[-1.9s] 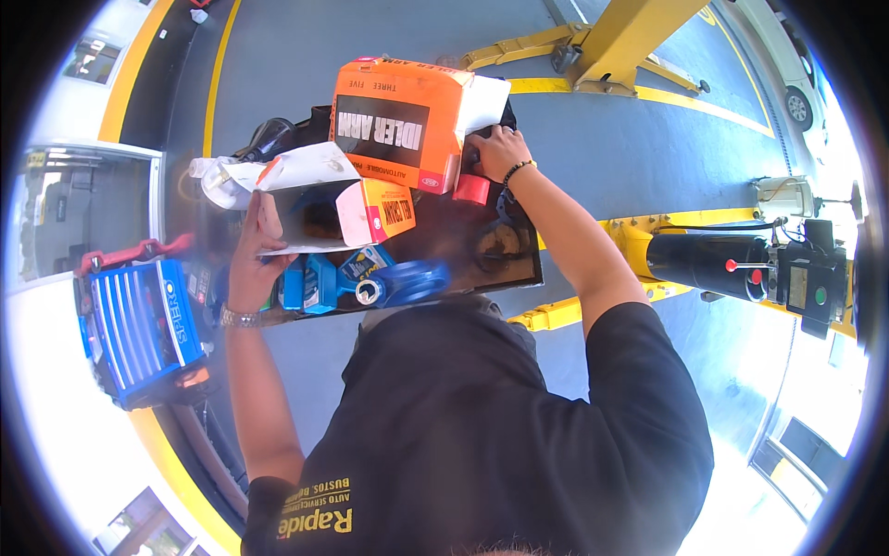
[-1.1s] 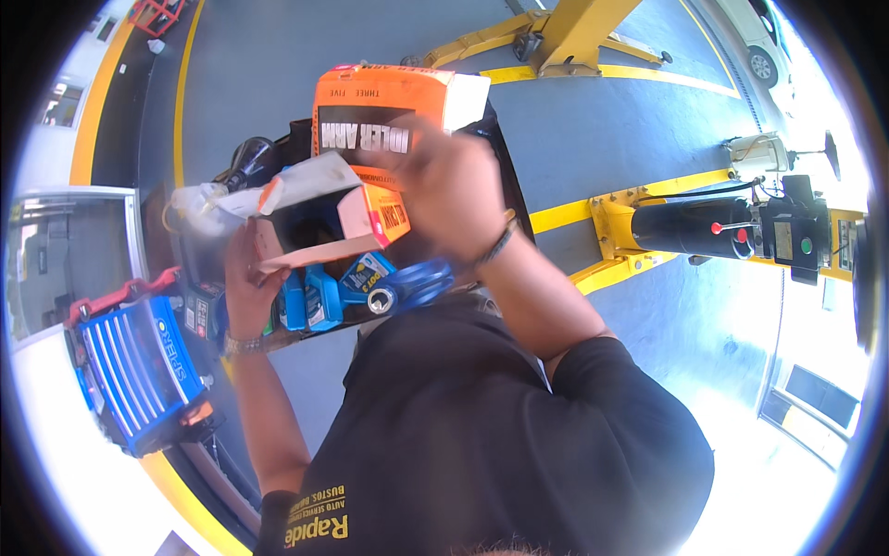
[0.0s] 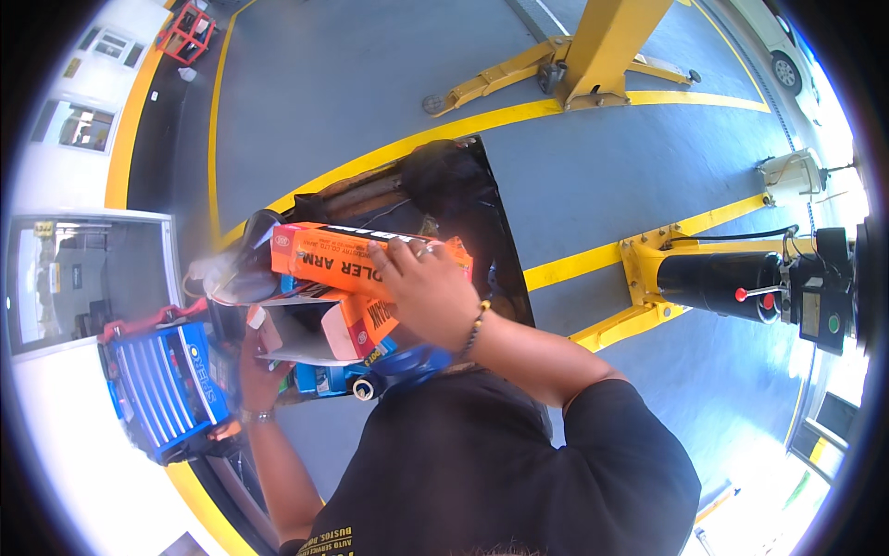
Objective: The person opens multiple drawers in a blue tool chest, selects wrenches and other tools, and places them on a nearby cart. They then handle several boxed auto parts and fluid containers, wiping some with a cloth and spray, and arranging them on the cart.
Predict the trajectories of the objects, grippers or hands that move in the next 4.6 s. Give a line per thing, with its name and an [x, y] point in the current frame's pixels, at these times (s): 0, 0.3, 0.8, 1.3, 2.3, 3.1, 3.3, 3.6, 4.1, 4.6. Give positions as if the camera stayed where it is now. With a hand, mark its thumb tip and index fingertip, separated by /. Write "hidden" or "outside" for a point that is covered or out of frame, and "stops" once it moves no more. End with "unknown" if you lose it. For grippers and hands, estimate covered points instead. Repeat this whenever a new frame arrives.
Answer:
orange Idler Arm box: [354, 260] [346, 241] stops
orange Bell Crank / Center Post box: [331, 331] [335, 317] [336, 311] [336, 304] [338, 296] [317, 317] [316, 319] [313, 314] [309, 298] [328, 313]
red and black cloth: [438, 174] [432, 174] [521, 180] [519, 240] [274, 394] [253, 385] [279, 379] [290, 382] [309, 386] [328, 391]
left hand: [292, 358]/[258, 317] [293, 354]/[260, 311] [297, 349]/[263, 305] [291, 346]/[260, 307] [296, 400]/[276, 388] [246, 373]/[225, 366] [288, 366]/[250, 352] [298, 352]/[281, 338] [310, 340]/[298, 324] [315, 376]/[289, 362]
right hand: [396, 291]/[381, 240] [450, 180]/[457, 167] [529, 204]/[524, 167] [535, 218]/[508, 206] [383, 329]/[373, 282] [345, 352]/[312, 318] [345, 371]/[324, 356] [333, 363]/[320, 348] [336, 345]/[316, 327] [394, 283]/[389, 244]

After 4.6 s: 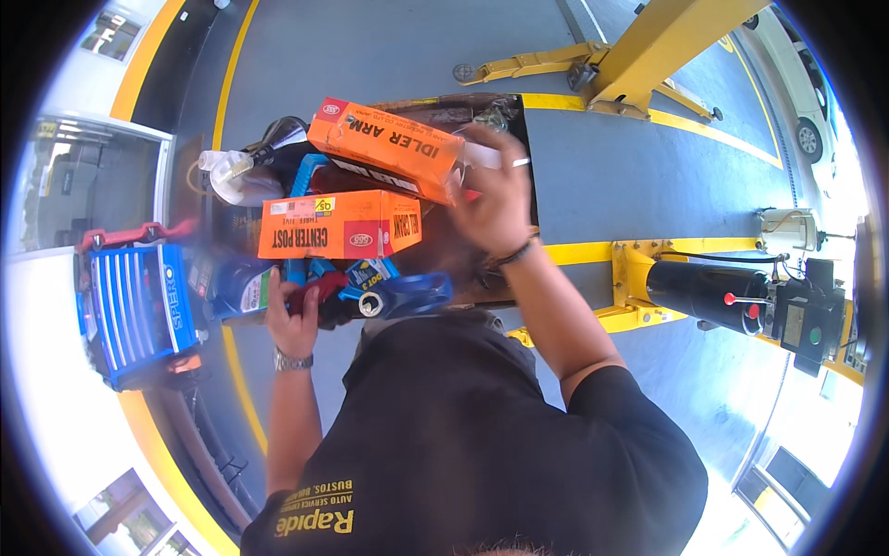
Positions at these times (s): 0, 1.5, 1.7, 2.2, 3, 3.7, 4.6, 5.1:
orange Idler Arm box: [389, 150] [412, 129] [415, 122] [492, 113] [555, 296] [551, 293] [475, 216] [468, 226]
red and black cloth: [328, 299] [282, 341] [285, 340] [300, 337] [460, 217] [386, 80] [265, 309] [284, 277]
red plastic cap: [476, 206] [476, 206] [476, 206] [476, 206] [478, 230] [412, 152] [372, 145] [372, 145]
left hand: [311, 287]/[289, 266] [237, 314]/[243, 300] [245, 316]/[249, 303] [279, 315]/[282, 298] [453, 229]/[494, 211] [396, 147]/[430, 127] [284, 270]/[260, 203] [311, 250]/[299, 185]
right hand: [432, 190]/[441, 148] [448, 124]/[483, 88] [452, 114]/[484, 75] [541, 119]/[572, 91] [584, 347]/[601, 339] [581, 342]/[599, 331] [538, 272]/[549, 265] [507, 254]/[525, 220]

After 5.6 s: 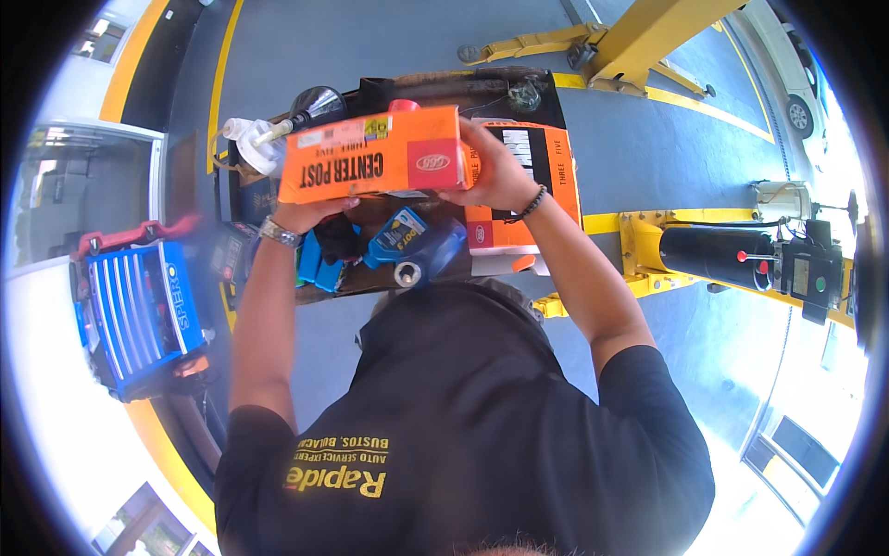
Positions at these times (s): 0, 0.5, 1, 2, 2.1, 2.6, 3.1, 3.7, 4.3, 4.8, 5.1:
orange Idler Arm box: [531, 188] [531, 188] [531, 188] [510, 274] [500, 270] [500, 270] [500, 270] hidden hidden hidden hidden
orange Bell Crank / Center Post box: [378, 153] [543, 153] [536, 185] [534, 192] [538, 199] stops
red and black cloth: [338, 236] [436, 189] [434, 181] [424, 222] [393, 216] [349, 230] [558, 185] [449, 238] [406, 149] [411, 123] [324, 197]
uncapped blue gear oil bottle: [433, 253] [433, 253] [433, 253] [433, 253] [433, 253] [433, 253] [434, 261] [430, 236] [395, 180] [394, 160] [372, 237]
left hand: [356, 201]/[352, 171] [506, 135]/[482, 88] [502, 128]/[484, 118] [476, 181]/[462, 181] [432, 161]/[431, 169] [282, 225]/[325, 180] [425, 294]/[391, 253] [445, 264]/[421, 225] [380, 262]/[331, 227] [310, 289]/[368, 260] [287, 300]/[371, 288]
right hand: [444, 197]/[450, 118] [604, 119]/[587, 121] [586, 165]/[573, 154] [608, 199]/[603, 188] [614, 199]/[615, 184] [383, 200]/[370, 168] [584, 166]/[569, 145] [460, 241]/[437, 214] [387, 149]/[395, 121] [396, 119]/[382, 80] [277, 214]/[286, 98]

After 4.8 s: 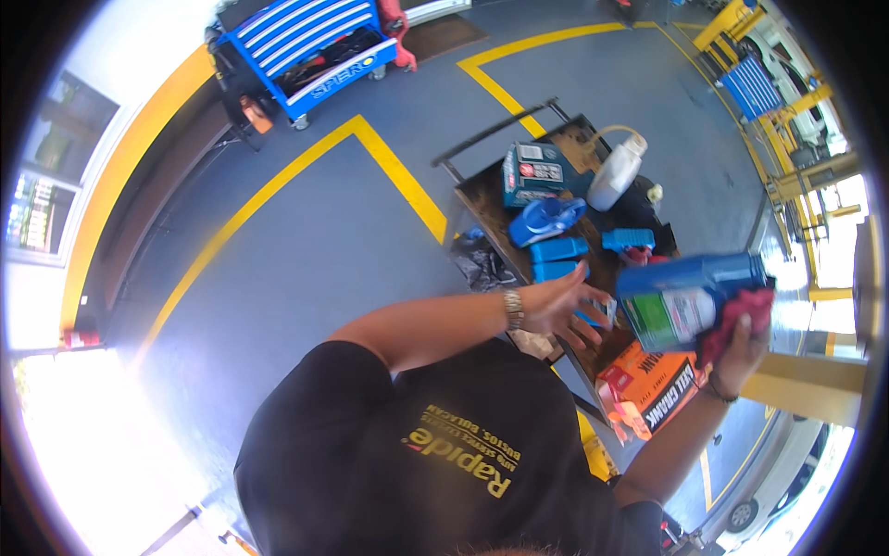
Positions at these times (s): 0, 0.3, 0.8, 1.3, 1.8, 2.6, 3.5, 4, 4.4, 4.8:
red and black cloth: [736, 320] [740, 318] [617, 291] [693, 454] [642, 494] [633, 540] [594, 513] [613, 476] [592, 471] [641, 464]
uncapped blue gear oil bottle: [685, 299] [685, 326] [642, 363] [684, 374] [681, 432] [681, 476] [617, 455] [670, 412] [644, 396] [675, 402]
left hand: [587, 275]/[606, 306] [625, 279]/[644, 336] [588, 332]/[606, 357] [624, 401]/[642, 340] [610, 460]/[628, 429] [577, 403]/[584, 386] [623, 426]/[650, 404] [650, 400]/[643, 379] [663, 375]/[652, 352] [658, 394]/[644, 380]
right hand: [741, 316]/[747, 295] [770, 329]/[767, 285] [644, 343]/[664, 320] [735, 473]/[747, 423] [660, 474]/[691, 458] [664, 510]/[696, 491] [610, 474]/[657, 448] [598, 424]/[639, 421] [614, 449]/[625, 440] [605, 408]/[659, 425]

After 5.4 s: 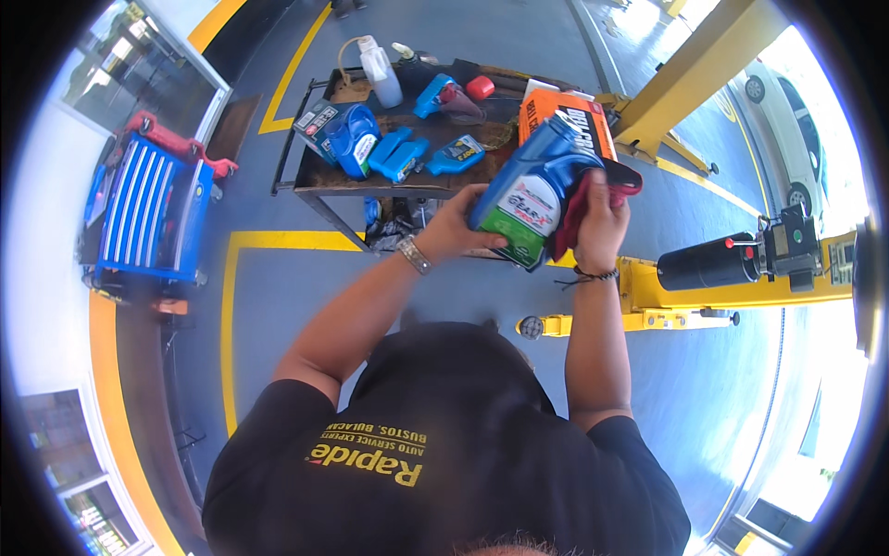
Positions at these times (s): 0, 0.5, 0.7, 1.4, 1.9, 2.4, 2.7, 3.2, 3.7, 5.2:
red and black cloth: [590, 206] [565, 223] [531, 222] [524, 133] [521, 121] [448, 119] [439, 116] stops
uncapped blue gear oil bottle: [539, 188] [512, 212] [473, 216] [511, 99] [502, 102] stops
blue gear oil bottle with blue cap: [353, 139] [353, 139] [353, 139] [353, 139] [352, 142] [356, 123] [361, 106] [388, 106] [407, 135] [388, 110]
left hand: [505, 241]/[493, 186] [489, 267]/[478, 209] [456, 267]/[448, 219] [430, 201]/[426, 182] [367, 172]/[329, 165] [362, 164]/[335, 135] [367, 158]/[348, 114] [397, 166]/[394, 120] [393, 171]/[402, 123] [381, 144]/[383, 98]
right hand: [601, 174]/[591, 167] [574, 194]/[576, 175] [529, 194]/[533, 174] [528, 118]/[544, 120] [524, 128]/[534, 109] [453, 119]/[453, 92] [400, 106]/[421, 87] [392, 125]/[383, 89] [443, 122]/[425, 109] [416, 90]/[430, 90]

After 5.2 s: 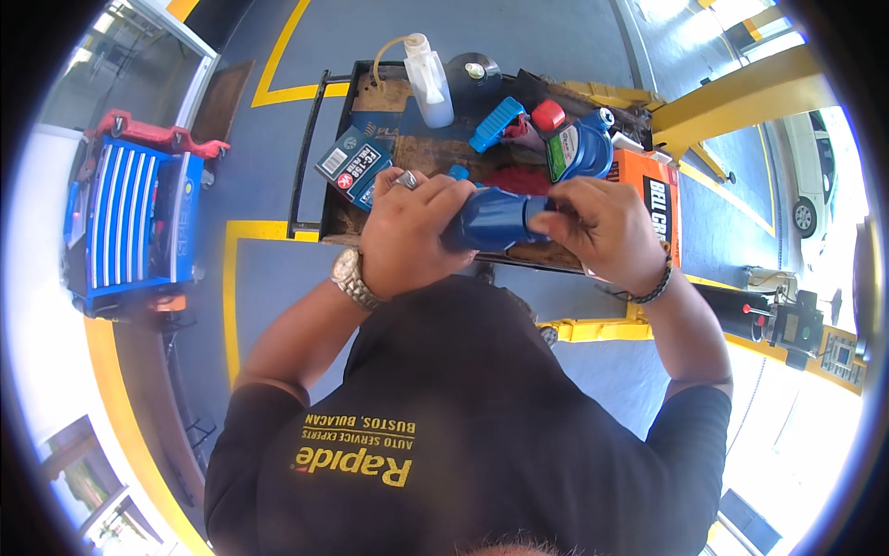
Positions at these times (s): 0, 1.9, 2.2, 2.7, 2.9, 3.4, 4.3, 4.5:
red and black cloth: [517, 181] [356, 261] [242, 347] [265, 438] [285, 442] [256, 424] [152, 340] [167, 344]
blue gear oil bottle with blue cap: [486, 220] [433, 193] stops
spray can with red cap: hidden hidden hidden [175, 250] [175, 250] [185, 254] [166, 361] [181, 371]
left hand: [465, 251]/[475, 190] [365, 303]/[333, 285] [265, 339]/[237, 331] [261, 442]/[257, 437] [281, 441]/[289, 441] [253, 428]/[259, 427] [167, 371]/[160, 345] [183, 380]/[176, 351]
right hand: [540, 217]/[553, 211] [396, 239]/[378, 237] [231, 354]/[239, 362] [177, 302]/[186, 294] [176, 261]/[179, 254] [190, 253]/[182, 252] [182, 375]/[163, 347] [202, 385]/[180, 353]

